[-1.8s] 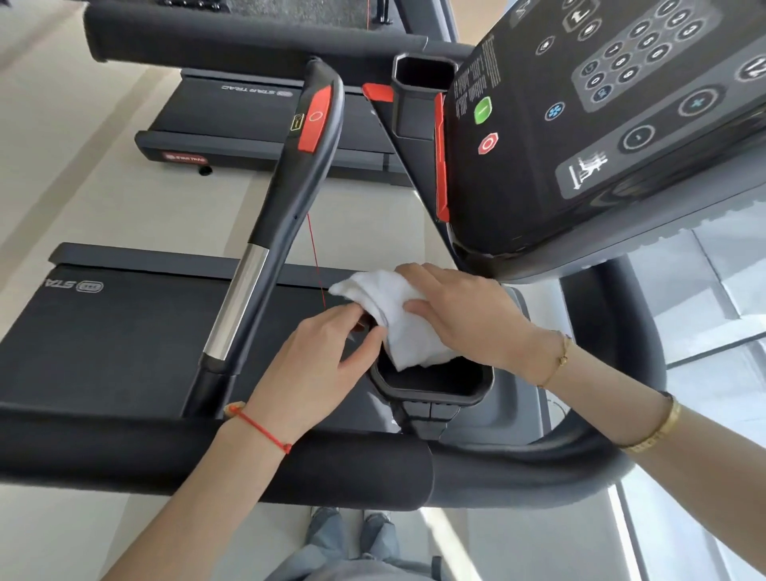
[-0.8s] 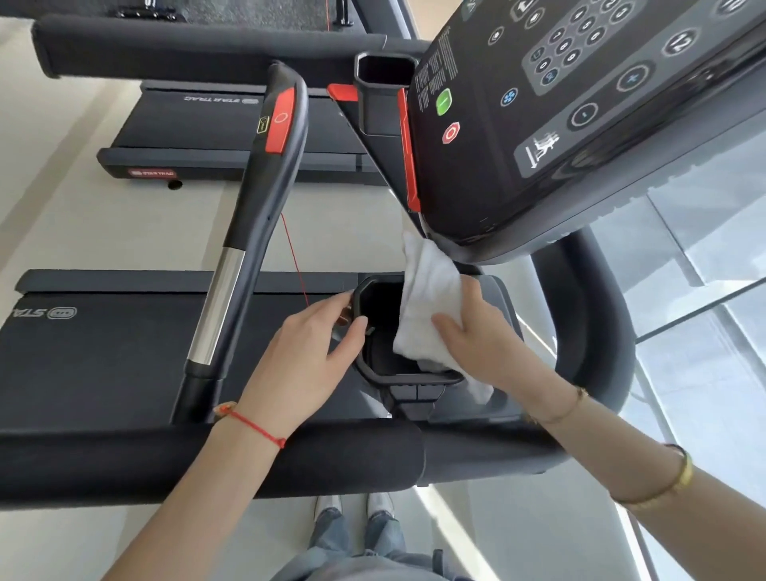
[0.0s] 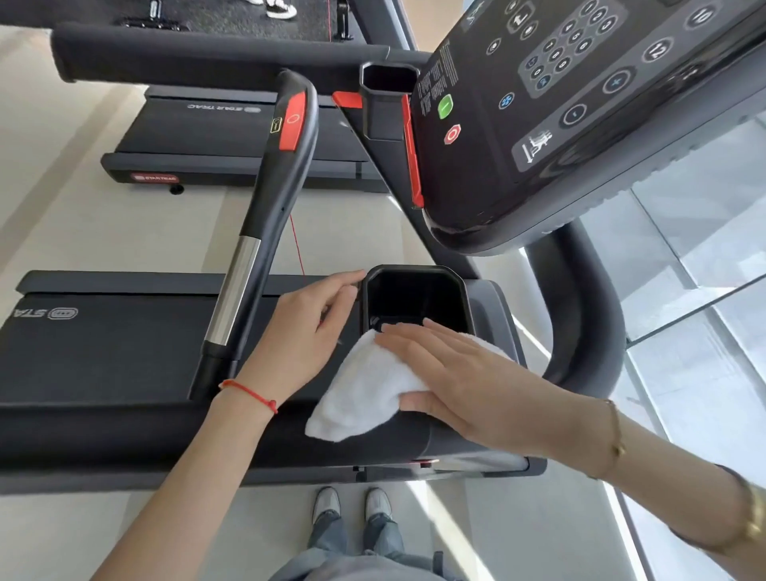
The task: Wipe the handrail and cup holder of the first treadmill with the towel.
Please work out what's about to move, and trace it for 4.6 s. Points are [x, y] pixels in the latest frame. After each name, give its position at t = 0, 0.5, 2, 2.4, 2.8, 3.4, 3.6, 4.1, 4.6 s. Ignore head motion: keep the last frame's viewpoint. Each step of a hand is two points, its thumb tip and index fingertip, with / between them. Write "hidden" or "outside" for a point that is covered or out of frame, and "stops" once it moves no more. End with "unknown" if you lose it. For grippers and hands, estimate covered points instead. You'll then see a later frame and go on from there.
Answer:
white towel: [381, 379] [381, 359] [395, 359] [419, 284] [387, 287] [406, 298] [435, 293] [449, 303] [429, 295]
left hand: [350, 290]/[367, 270] [355, 290]/[370, 268] [363, 304]/[369, 270] [370, 311]/[371, 282] [375, 311]/[367, 312] [378, 313]/[375, 309] [378, 315]/[378, 285] [378, 313]/[378, 285] [376, 314]/[374, 298]
right hand: [396, 393]/[378, 331] [384, 360]/[401, 356] [398, 361]/[408, 347] [432, 289]/[439, 265] [399, 279]/[388, 245] [421, 296]/[407, 245] [440, 312]/[453, 259] [446, 315]/[457, 323] [442, 314]/[449, 268]

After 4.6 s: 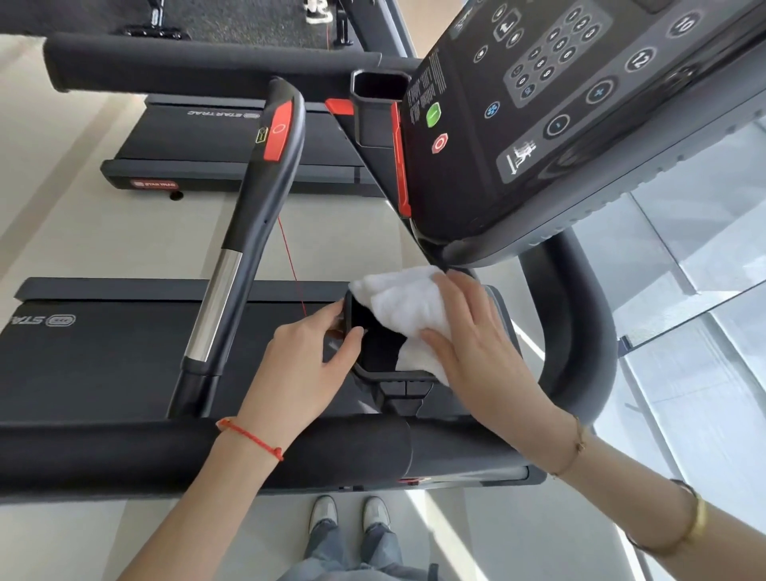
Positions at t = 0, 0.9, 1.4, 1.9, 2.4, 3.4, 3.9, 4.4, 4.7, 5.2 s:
white towel: [413, 309] [374, 308] [420, 317] [418, 311] [371, 380] [398, 340] [372, 308] [388, 312] [415, 308] [419, 304]
left hand: [358, 329]/[358, 311] [360, 328]/[355, 327] [359, 328]/[361, 293] [357, 327]/[361, 295] [326, 303]/[348, 317] [351, 340]/[363, 310] [354, 332]/[355, 327] [355, 335]/[360, 321] stops
right hand: [426, 329]/[433, 281] [388, 300]/[366, 267] [432, 311]/[436, 272] [430, 297]/[426, 269] [368, 378]/[375, 360] [414, 347]/[420, 320] [384, 306]/[375, 268] [408, 313]/[397, 265] [425, 303]/[434, 267] [428, 304]/[442, 272]

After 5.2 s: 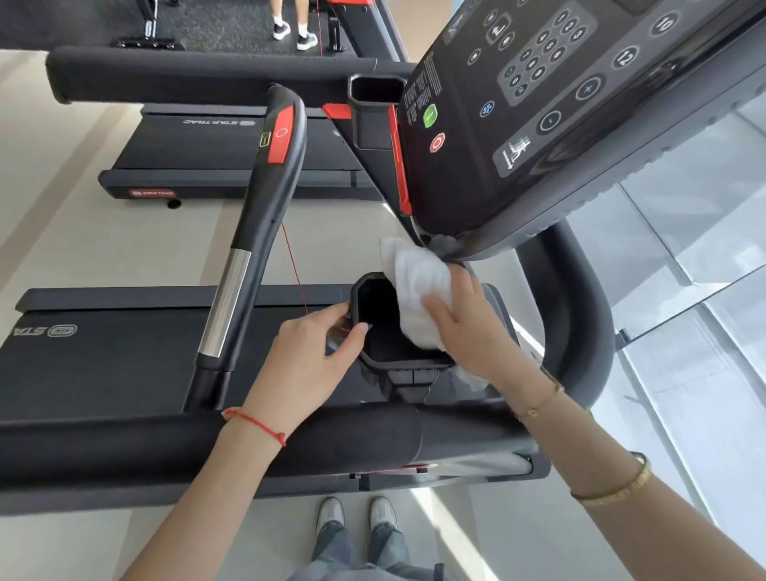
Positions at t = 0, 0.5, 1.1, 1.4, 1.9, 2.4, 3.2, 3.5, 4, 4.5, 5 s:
white towel: [421, 297] [391, 301] [380, 299] [405, 304] [420, 305] [398, 376] [422, 370] [442, 316] [426, 302] [410, 303] [406, 298]
left hand: [366, 326]/[367, 310] [363, 327]/[361, 327] [363, 325]/[365, 322] [363, 324]/[368, 317] [364, 322]/[367, 307] [358, 321]/[364, 313] [359, 323]/[361, 305] [369, 325]/[370, 303] [367, 326]/[369, 305] [365, 325]/[367, 300] [366, 324]/[368, 297]
right hand: [430, 296]/[443, 266] [400, 296]/[389, 261] [384, 294]/[365, 260] [421, 307]/[415, 262] [429, 311]/[438, 274] [405, 375]/[389, 345] [434, 359]/[430, 352] [458, 289]/[462, 287] [416, 292]/[439, 276] [398, 302]/[395, 259] [397, 298]/[391, 263]

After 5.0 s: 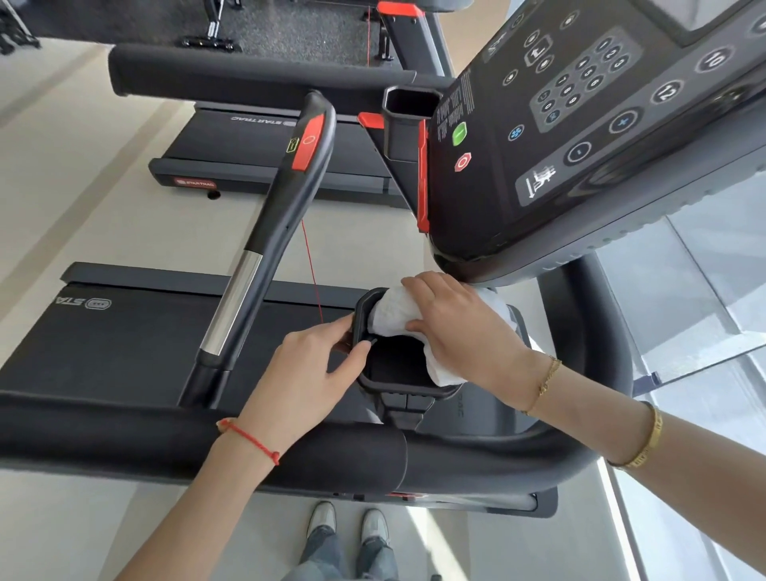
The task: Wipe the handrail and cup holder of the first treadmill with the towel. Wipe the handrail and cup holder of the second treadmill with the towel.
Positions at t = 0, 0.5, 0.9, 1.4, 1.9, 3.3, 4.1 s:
white towel: [413, 319] [413, 323] [435, 329] [434, 385] [404, 411] [1, 432] outside
left hand: [366, 342]/[373, 314] [366, 343]/[374, 323] [367, 343]/[371, 322] [355, 336]/[363, 327] [350, 347]/[359, 338] outside outside
right hand: [404, 317]/[403, 281] [405, 320]/[402, 278] [431, 323]/[452, 295] [434, 393]/[445, 335] [380, 440]/[381, 384] outside/[15, 399] outside

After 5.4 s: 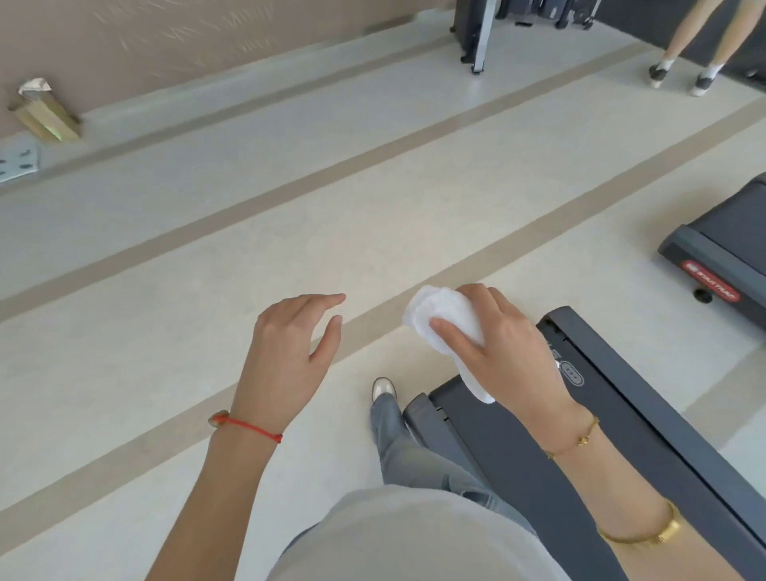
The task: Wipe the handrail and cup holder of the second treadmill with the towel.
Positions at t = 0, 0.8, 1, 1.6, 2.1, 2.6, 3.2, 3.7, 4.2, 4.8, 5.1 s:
white towel: [445, 326] [503, 112] [532, 80] [661, 61] outside outside outside outside outside outside outside
left hand: [332, 322]/[339, 304] [440, 84]/[448, 80] [479, 53]/[488, 51] [627, 31]/[636, 34] outside outside outside outside unknown
right hand: [439, 322]/[456, 303] [500, 101]/[514, 110] [533, 69]/[545, 80] [666, 49]/[676, 65] outside outside outside outside outside outside outside

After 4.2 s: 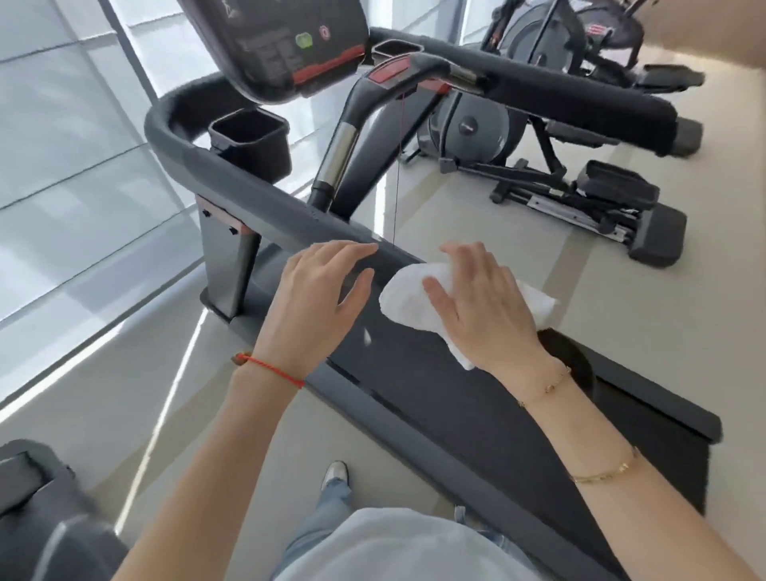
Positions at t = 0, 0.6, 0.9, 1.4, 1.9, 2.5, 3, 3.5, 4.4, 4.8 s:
white towel: [443, 302] [449, 298] [427, 293] [445, 304] [347, 248] [255, 194] [236, 182] [226, 179] [277, 213] [338, 247]
left hand: [366, 272]/[371, 249] [374, 249]/[386, 242] [373, 251]/[385, 247] [374, 247]/[386, 246] [293, 194]/[308, 186] [186, 136]/[201, 137] [181, 135]/[194, 150] [180, 134]/[193, 151] [209, 149]/[225, 149] [279, 194]/[291, 200]
right hand: [431, 276]/[445, 251] [446, 283]/[456, 271] [399, 294]/[419, 263] [416, 274]/[447, 277] [325, 218]/[353, 215] [231, 179]/[266, 175] [226, 157]/[250, 167] [213, 158]/[237, 159] [268, 194]/[295, 191] [331, 223]/[354, 223]

